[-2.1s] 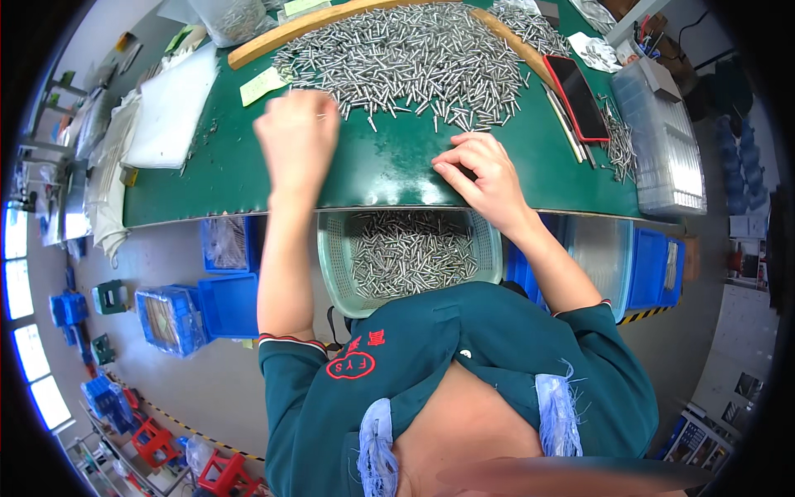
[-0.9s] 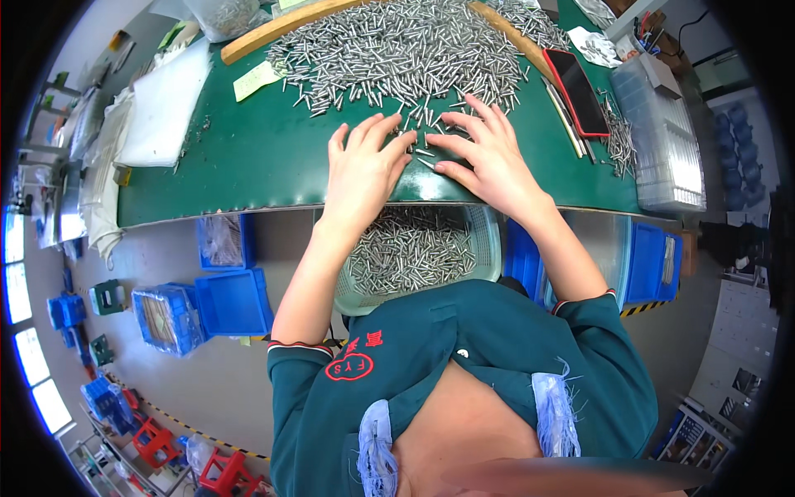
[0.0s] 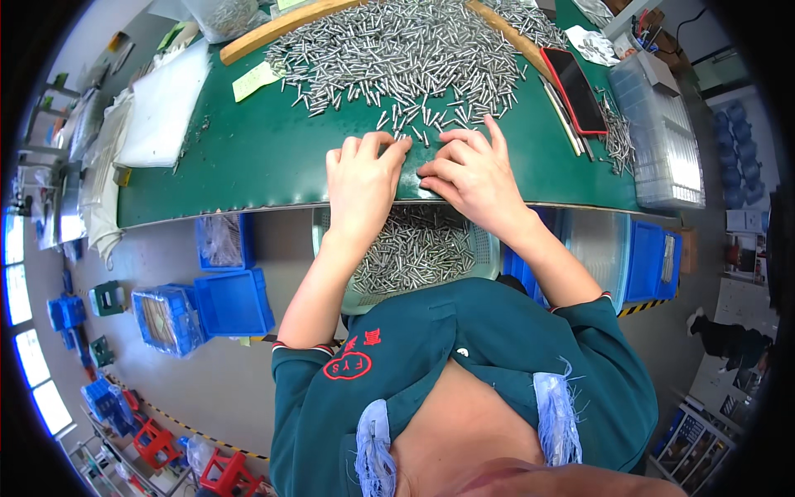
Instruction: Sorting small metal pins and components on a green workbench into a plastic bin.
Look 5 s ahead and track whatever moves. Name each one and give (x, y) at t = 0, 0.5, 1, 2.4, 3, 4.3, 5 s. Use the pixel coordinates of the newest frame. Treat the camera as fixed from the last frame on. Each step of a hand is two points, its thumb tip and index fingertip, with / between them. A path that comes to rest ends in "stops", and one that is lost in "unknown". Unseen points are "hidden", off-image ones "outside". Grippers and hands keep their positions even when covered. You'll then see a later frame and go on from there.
bunch of small metal pins: (424, 178) (418, 167) (434, 171) (427, 180) (429, 177) (426, 206) (424, 203)
left hand: (400, 160)/(405, 144) (405, 175)/(404, 164) (393, 172)/(392, 163) (375, 173)/(359, 168) (401, 180)/(397, 175) (424, 208)/(436, 211) (421, 211)/(434, 209)
right hand: (429, 183)/(430, 170) (420, 185)/(428, 164) (442, 179)/(440, 170) (430, 185)/(433, 174) (427, 190)/(429, 170) (439, 207)/(430, 187) (437, 209)/(433, 195)

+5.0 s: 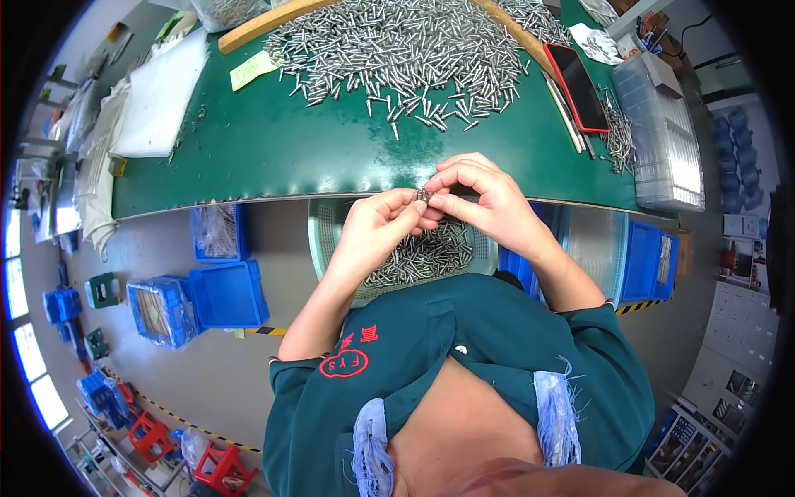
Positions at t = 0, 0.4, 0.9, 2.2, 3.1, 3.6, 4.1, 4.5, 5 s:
bunch of small metal pins: (422, 196) (423, 195) (423, 194) (414, 235) hidden hidden hidden hidden hidden
bunch of small metal pins: hidden hidden hidden hidden (421, 137) (417, 145) (413, 146) (419, 155) (419, 159)
left hand: (419, 204)/(431, 202) (419, 203)/(432, 201) (420, 204)/(431, 209) (364, 167)/(383, 147) (382, 128)/(394, 114) (383, 117)/(380, 111) (388, 123)/(403, 107) (398, 180)/(410, 162) (400, 175)/(399, 165)
right hand: (435, 202)/(431, 188) (436, 203)/(427, 181) (438, 200)/(424, 184) (429, 230)/(423, 209) (428, 143)/(428, 132) (419, 153)/(422, 139) (420, 152)/(420, 141) (420, 171)/(422, 146) (432, 175)/(430, 142)

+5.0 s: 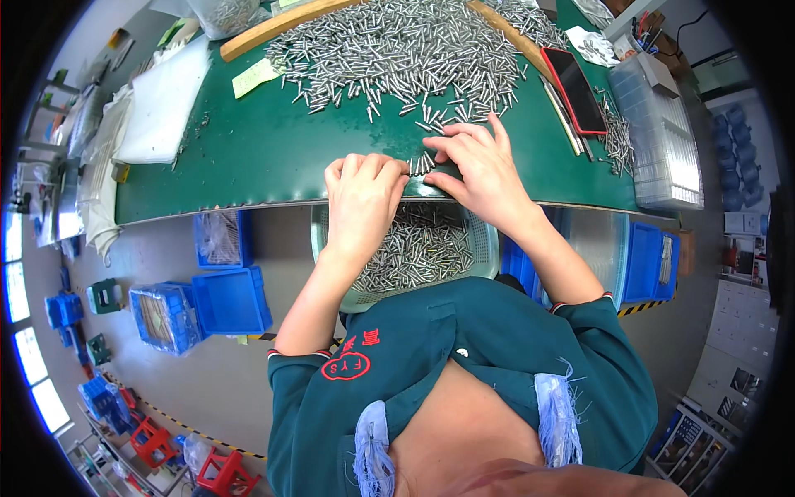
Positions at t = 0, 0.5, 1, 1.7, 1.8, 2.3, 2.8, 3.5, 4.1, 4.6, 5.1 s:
bunch of small metal pins: (420, 164) (422, 167) (424, 162) (433, 139) (433, 139) (433, 139) (436, 140) (418, 161) (420, 166) (424, 197) (428, 201)
single small metal pin: hidden hidden hidden (428, 120) (427, 117) (547, 10) hidden hidden hidden hidden hidden
left hand: (401, 181)/(400, 171) (407, 188)/(412, 174) (407, 168)/(408, 158) (428, 131)/(425, 119) (425, 133)/(419, 113) (373, 134)/(372, 120) (390, 147)/(394, 134) (403, 171)/(394, 165) (404, 198)/(411, 187) (418, 200)/(433, 210) (423, 209)/(435, 204)
right hand: (433, 180)/(430, 148) (437, 178)/(436, 161) (435, 170)/(441, 163) (437, 129)/(435, 118) (440, 124)/(440, 117) (550, 12)/(555, 7) (465, 150)/(460, 139) (435, 172)/(435, 161) (420, 176)/(422, 159) (437, 205)/(427, 186) (439, 212)/(430, 193)

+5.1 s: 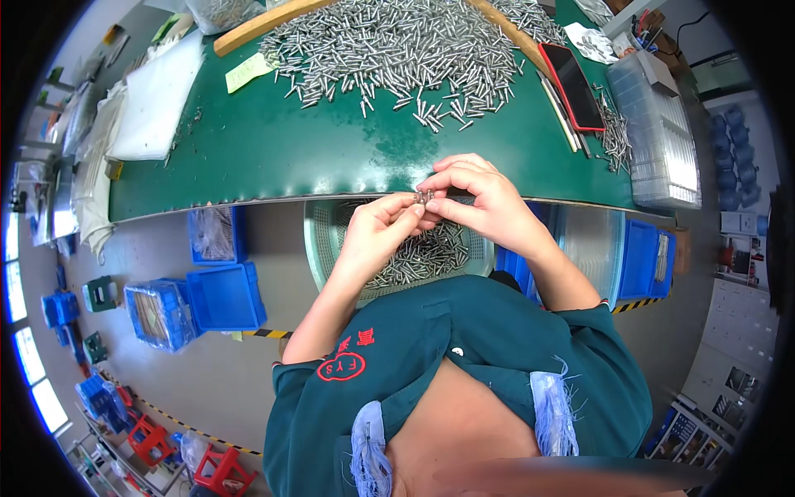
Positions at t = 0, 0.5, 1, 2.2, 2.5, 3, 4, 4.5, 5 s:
bunch of small metal pins: (422, 196) (422, 200) (455, 171) hidden hidden hidden hidden hidden hidden
bunch of small metal pins: hidden hidden hidden (430, 140) (433, 144) (441, 149) (421, 164) (417, 194) (421, 200)
left hand: (417, 205)/(429, 200) (419, 208)/(431, 212) (396, 208)/(403, 190) (417, 122)/(410, 116) (420, 106)/(407, 100) (412, 114)/(401, 104) (400, 176)/(404, 166) (413, 195)/(431, 203) (418, 207)/(430, 202)
right hand: (433, 207)/(425, 188) (431, 203)/(422, 193) (457, 152)/(442, 160) (432, 148)/(438, 137) (438, 150)/(440, 140) (447, 157)/(449, 148) (415, 177)/(423, 153) (431, 205)/(424, 188) (433, 207)/(427, 192)

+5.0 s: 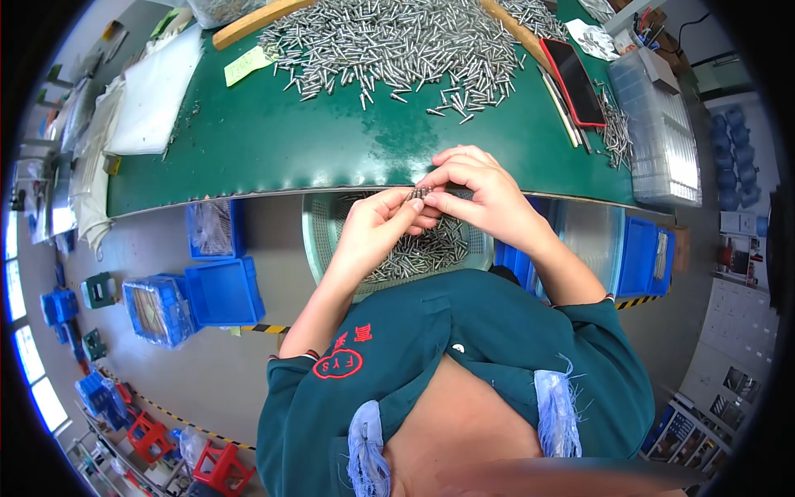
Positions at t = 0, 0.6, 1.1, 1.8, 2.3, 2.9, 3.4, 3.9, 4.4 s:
bunch of small metal pins: (420, 194) (414, 195) (439, 175) hidden hidden hidden hidden hidden hidden
bunch of small metal pins: hidden hidden hidden hidden (414, 140) (410, 152) (414, 157) (416, 184) (418, 189)
left hand: (417, 200)/(430, 196) (416, 200)/(424, 192) (394, 193)/(405, 183) (383, 114)/(385, 99) (403, 143)/(407, 131) (392, 166)/(388, 154) (400, 196)/(409, 191) (414, 188)/(430, 198) (419, 195)/(431, 194)
right hand: (432, 201)/(427, 185) (424, 198)/(424, 186) (438, 163)/(424, 172) (437, 132)/(439, 117) (431, 140)/(433, 129) (419, 171)/(418, 144) (412, 165)/(413, 147) (429, 192)/(420, 172) (433, 196)/(423, 175)

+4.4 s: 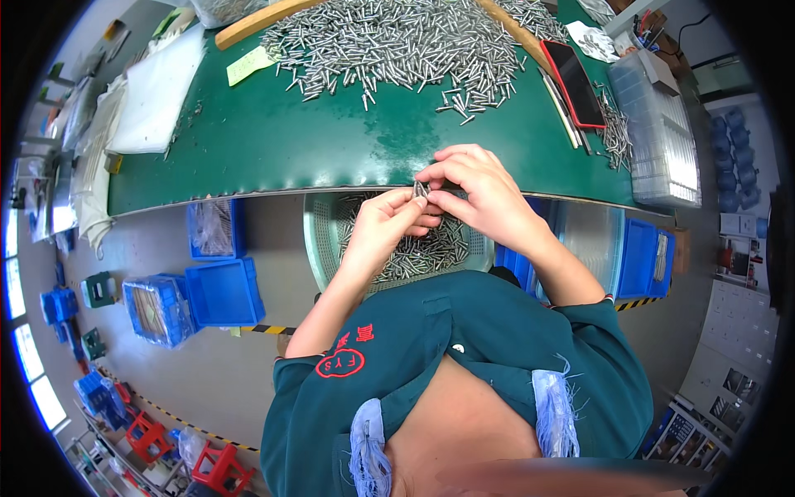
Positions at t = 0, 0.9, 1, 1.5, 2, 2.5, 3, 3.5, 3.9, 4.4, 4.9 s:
bunch of small metal pins: hidden hidden hidden hidden hidden (391, 119) (399, 119) (409, 136) (405, 146) (405, 148) (410, 174)
left hand: (420, 196)/(432, 195) (420, 212)/(423, 200) (423, 214)/(424, 201) (355, 150)/(358, 137) (381, 105)/(371, 102) (371, 100)/(369, 90) (377, 112)/(368, 108) (398, 144)/(398, 133) (392, 145)/(393, 131) (385, 158)/(386, 146) (396, 199)/(406, 202)
right hand: (435, 197)/(425, 176) (432, 202)/(425, 189) (434, 198)/(426, 192) (439, 202)/(431, 197) (425, 139)/(425, 126) (394, 124)/(399, 111) (412, 118)/(411, 113) (424, 138)/(423, 127) (411, 156)/(415, 143) (406, 163)/(410, 143) (412, 183)/(409, 166)

